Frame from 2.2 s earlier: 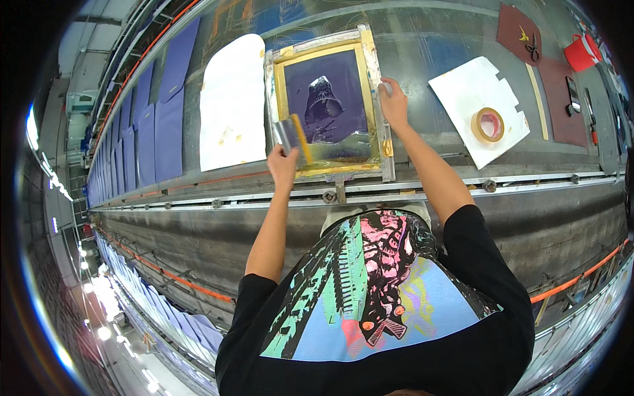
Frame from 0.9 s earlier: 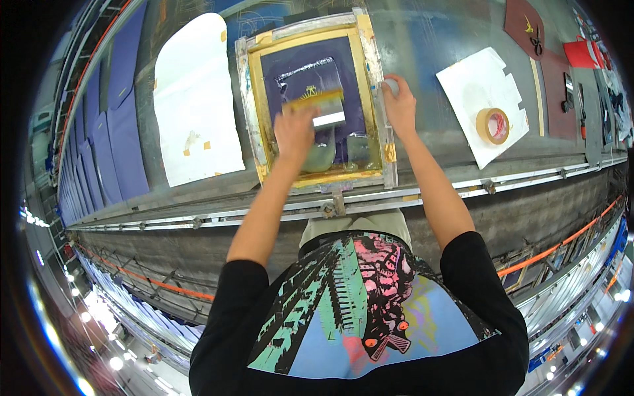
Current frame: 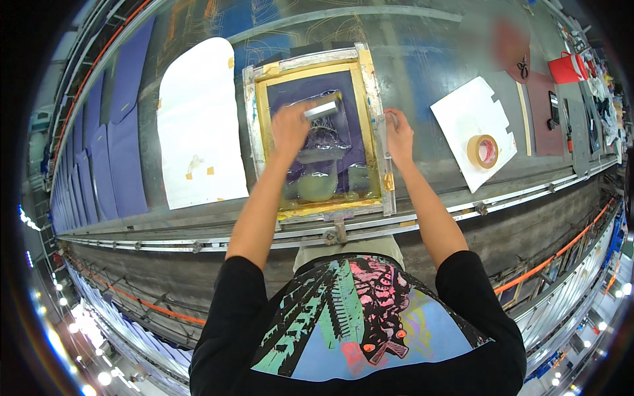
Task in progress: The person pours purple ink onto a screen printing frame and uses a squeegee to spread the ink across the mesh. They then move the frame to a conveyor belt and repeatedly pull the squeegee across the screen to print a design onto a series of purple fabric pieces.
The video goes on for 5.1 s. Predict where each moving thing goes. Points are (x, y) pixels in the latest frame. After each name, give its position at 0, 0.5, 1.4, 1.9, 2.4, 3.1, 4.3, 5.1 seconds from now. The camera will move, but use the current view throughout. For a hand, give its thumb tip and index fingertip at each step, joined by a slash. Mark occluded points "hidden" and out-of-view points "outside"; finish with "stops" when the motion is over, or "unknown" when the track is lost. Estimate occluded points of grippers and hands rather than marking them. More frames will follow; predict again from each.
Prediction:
screen printing frame with yellow tape: (317, 137) (317, 137) (275, 135) (322, 132) (319, 138) (319, 138) (210, 157) (140, 185)
metal squeegee with yellow blade: (315, 109) (329, 177) (278, 193) (328, 158) (320, 122) (321, 145) (207, 202) (125, 212)
left hand: (302, 120)/(312, 108) (323, 183)/(331, 174) (271, 220)/(276, 195) (311, 175)/(322, 156) (309, 134)/(318, 121) (311, 152)/(323, 143) (210, 215)/(202, 201) (128, 224)/(122, 213)
right hand: (388, 115)/(387, 112) (387, 112)/(384, 110) (317, 119)/(322, 107) (395, 113)/(391, 109) (386, 114)/(382, 112) (388, 115)/(385, 113) (264, 106)/(260, 105) (155, 165)/(155, 163)

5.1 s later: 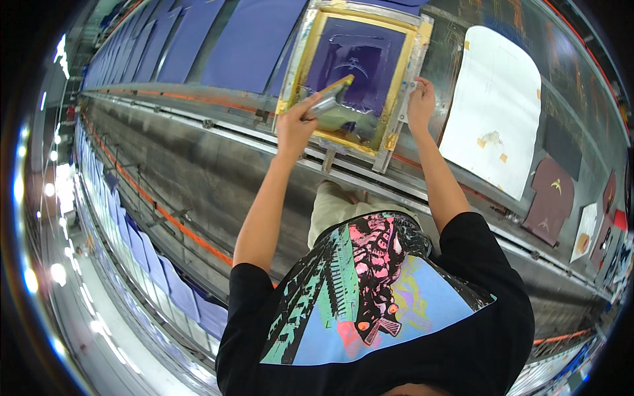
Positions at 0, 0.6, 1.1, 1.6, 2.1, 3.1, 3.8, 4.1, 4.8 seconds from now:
screen printing frame with yellow tape: (353, 79) (344, 80) (344, 80) (344, 80) (344, 80) (282, 61) (250, 65) stops
metal squeegee with yellow blade: (325, 98) (317, 125) (353, 49) (349, 65) (339, 88) (274, 89) (238, 88) (259, 36) (259, 36)
left hand: (313, 118)/(318, 96) (302, 135)/(318, 123) (336, 52)/(348, 47) (330, 70)/(345, 64) (328, 87)/(341, 81) (264, 100)/(274, 87) (228, 93)/(238, 86) (248, 42)/(256, 35) (252, 40)/(258, 31)
right hand: (421, 83)/(416, 79) (412, 85)/(409, 83) (409, 85)/(407, 84) (410, 87)/(409, 85) (411, 87)/(409, 84) (345, 54)/(343, 53) (301, 57)/(301, 56) (297, 55)/(298, 54) (297, 52)/(299, 51)

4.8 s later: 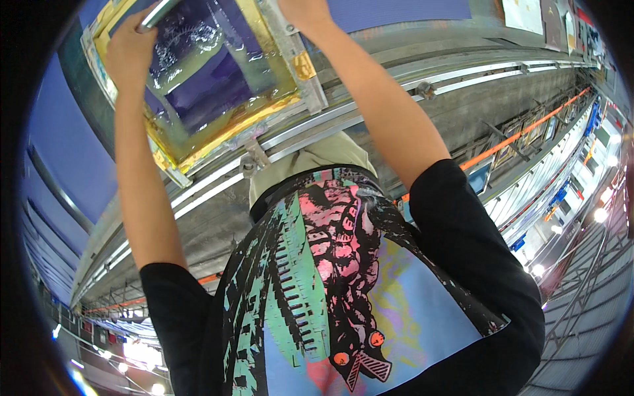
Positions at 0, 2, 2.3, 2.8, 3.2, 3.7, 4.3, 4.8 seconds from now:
screen printing frame with yellow tape: (206, 61) outside (245, 11) outside outside outside (250, 5) (229, 13)
metal squeegee with yellow blade: (157, 14) (294, 65) (279, 73) (289, 73) outside outside (289, 49) (279, 52)
left hand: (150, 28)/(147, 12) (279, 100)/(295, 68) (272, 103)/(276, 70) (273, 91)/(293, 62) outside outside (281, 75)/(295, 44) (272, 78)/(280, 46)

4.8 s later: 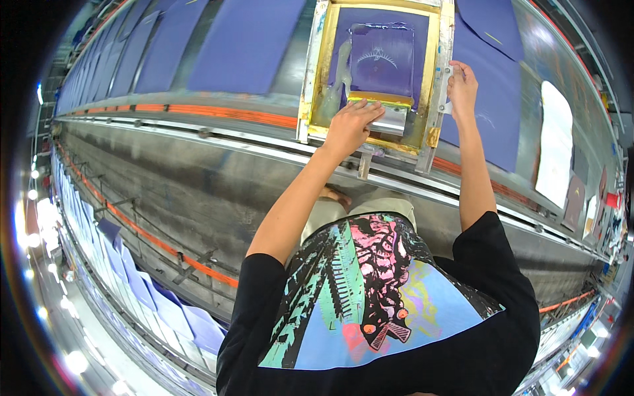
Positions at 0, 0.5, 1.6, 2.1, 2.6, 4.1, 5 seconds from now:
screen printing frame with yellow tape: (376, 74) (365, 74) (354, 77) (354, 77) (355, 72) (222, 57) (218, 56)
metal squeegee with yellow blade: (379, 112) (357, 118) (361, 61) (369, 41) (344, 102) (226, 45) (208, 81)
left hand: (366, 123)/(382, 109) (342, 131)/(361, 112) (345, 63)/(360, 59) (352, 47)/(365, 40) (328, 111)/(347, 98) (214, 51)/(227, 43) (201, 90)/(210, 79)
right hand: (454, 66)/(447, 63) (431, 78)/(425, 75) (427, 86)/(424, 85) (427, 86)/(425, 83) (433, 74)/(431, 72) (280, 46)/(283, 45) (275, 36)/(278, 36)

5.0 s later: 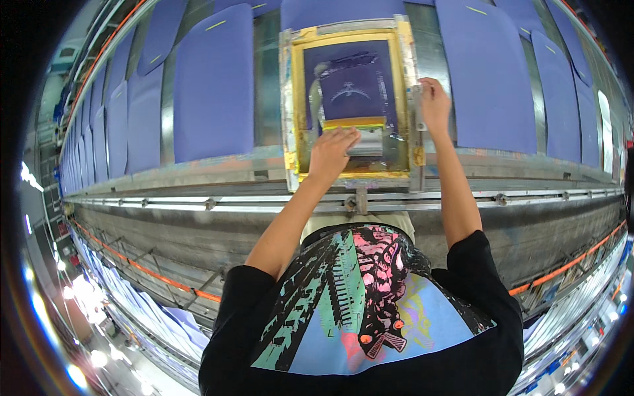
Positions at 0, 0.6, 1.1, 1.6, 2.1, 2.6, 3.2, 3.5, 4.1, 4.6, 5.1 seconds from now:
screen printing frame with yellow tape: (351, 104) (219, 118) (220, 119) (220, 119) (220, 119) (179, 126) (145, 145) (149, 142) (149, 142) (149, 142) (117, 151)
metal squeegee with yellow blade: (355, 137) (220, 148) (214, 145) (217, 133) (217, 117) (185, 154) (146, 167) (149, 168) (146, 157) (150, 146) (123, 168)
left hand: (345, 148)/(360, 134) (215, 162)/(219, 146) (207, 154)/(214, 142) (209, 138)/(217, 131) (210, 122)/(219, 113) (185, 164)/(184, 151) (146, 177)/(146, 166) (146, 173)/(149, 166) (143, 157)/(147, 153) (147, 151)/(151, 145) (124, 176)/(121, 167)
right hand: (427, 83)/(423, 81) (271, 96)/(271, 94) (266, 99)/(267, 97) (268, 100)/(269, 98) (267, 100)/(269, 98) (213, 97)/(217, 95) (164, 126)/(167, 124) (168, 126)/(170, 124) (171, 127)/(172, 125) (170, 125)/(173, 124) (123, 135)/(126, 132)

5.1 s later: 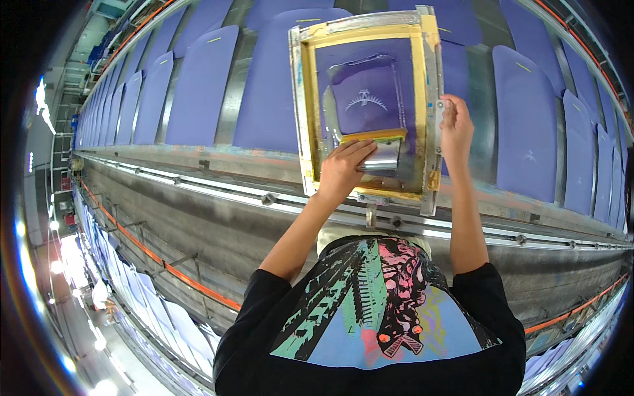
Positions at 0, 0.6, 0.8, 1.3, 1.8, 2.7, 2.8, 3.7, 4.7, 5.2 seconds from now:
screen printing frame with yellow tape: (369, 111) (291, 116) (294, 118) (294, 118) (294, 118) (271, 111) (270, 110) (276, 112) (258, 102) (200, 112)
metal squeegee with yellow blade: (373, 149) (277, 154) (276, 163) (293, 107) (293, 93) (271, 146) (267, 146) (274, 122) (247, 135) (186, 140)
left hand: (359, 163)/(375, 145) (271, 167)/(279, 154) (268, 170)/(279, 159) (282, 115)/(294, 107) (282, 99)/(294, 93) (264, 158)/(273, 142) (261, 160)/(269, 144) (266, 127)/(278, 119) (240, 148)/(247, 131) (183, 150)/(187, 137)
right hand: (447, 103)/(443, 100) (356, 108)/(355, 105) (356, 108)/(355, 106) (356, 110)/(356, 108) (354, 111)/(354, 108) (341, 100)/(341, 98) (340, 101)/(340, 99) (346, 102)/(346, 101) (313, 80)/(314, 79) (229, 99)/(232, 97)

